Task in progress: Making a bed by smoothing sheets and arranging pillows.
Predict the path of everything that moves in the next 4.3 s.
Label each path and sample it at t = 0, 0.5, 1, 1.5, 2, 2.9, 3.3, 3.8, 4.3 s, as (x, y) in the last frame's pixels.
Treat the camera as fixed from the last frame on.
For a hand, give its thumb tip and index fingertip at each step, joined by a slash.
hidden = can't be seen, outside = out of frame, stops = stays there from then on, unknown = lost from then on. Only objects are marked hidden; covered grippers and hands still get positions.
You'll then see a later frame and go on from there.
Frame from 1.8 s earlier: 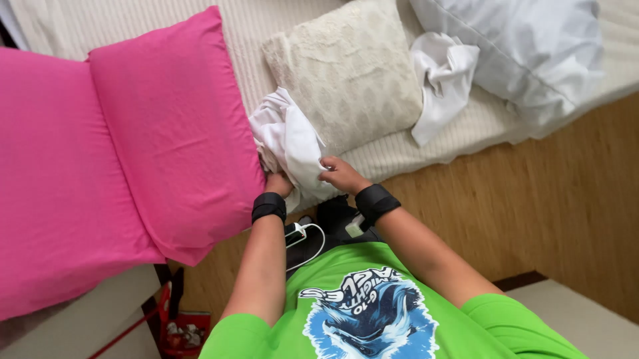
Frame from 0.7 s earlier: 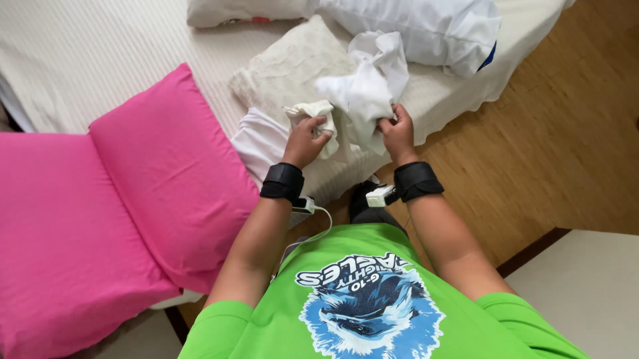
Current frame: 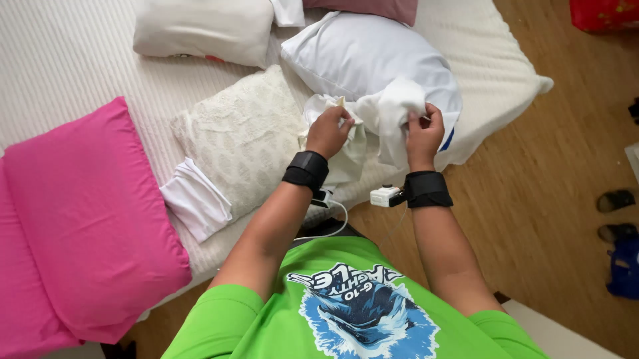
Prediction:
white cloth: (394, 115) (436, 111) stops
cream cloth: (341, 145) (290, 119) stops
white pillowcase: (195, 199) (195, 199) (190, 198) (193, 184) (261, 151) (354, 118) stops
left hand: (351, 122)/(345, 120) (250, 162)/(242, 159) (224, 202)/(218, 197) (208, 185)/(211, 177) (280, 140)/(278, 131) (244, 177)/(232, 173) (298, 100)/(293, 88) (266, 102)/(276, 88) (322, 158)/(311, 132)
right hand: (406, 114)/(413, 108) (308, 140)/(307, 136) (247, 184)/(248, 181) (221, 193)/(220, 178) (297, 140)/(298, 142) (286, 160)/(286, 161) (304, 151)/(309, 146) (305, 152)/(312, 144) (304, 152)/(309, 136)

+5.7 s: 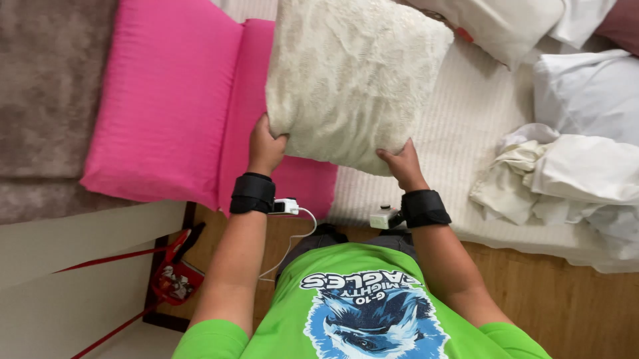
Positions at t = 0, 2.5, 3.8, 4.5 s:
white pillowcase: (587, 170) (587, 170) (587, 170) (610, 162)
cream textured square cushion: (351, 80) (275, 110) stops
left hand: (288, 133)/(281, 115) outside (601, 307)/(599, 301) outside
right hand: (379, 151)/(391, 133) (381, 277)/(385, 258) outside outside

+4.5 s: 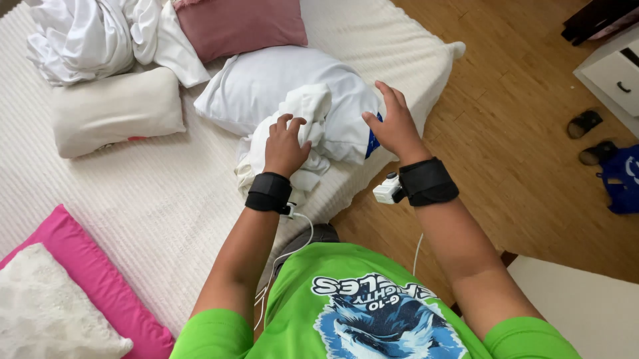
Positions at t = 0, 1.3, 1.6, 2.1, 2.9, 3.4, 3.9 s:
white pillowcase: (272, 138) (263, 185) stops
blue pillow in a white pillowcase: (285, 88) (291, 131) (290, 132) (296, 129) (301, 125) (304, 125) (328, 129)
left hand: (309, 144)/(303, 123) (337, 129)/(321, 144) (320, 142)/(317, 145) (319, 168)/(307, 163) (370, 214)/(365, 201) (377, 169)/(374, 166) (449, 143)/(445, 146)
right hand: (364, 116)/(377, 83) (340, 82)/(350, 72) (342, 95)/(341, 97) (359, 106)/(360, 103) (396, 146)/(393, 145) (417, 105)/(417, 104) (458, 130)/(434, 107)

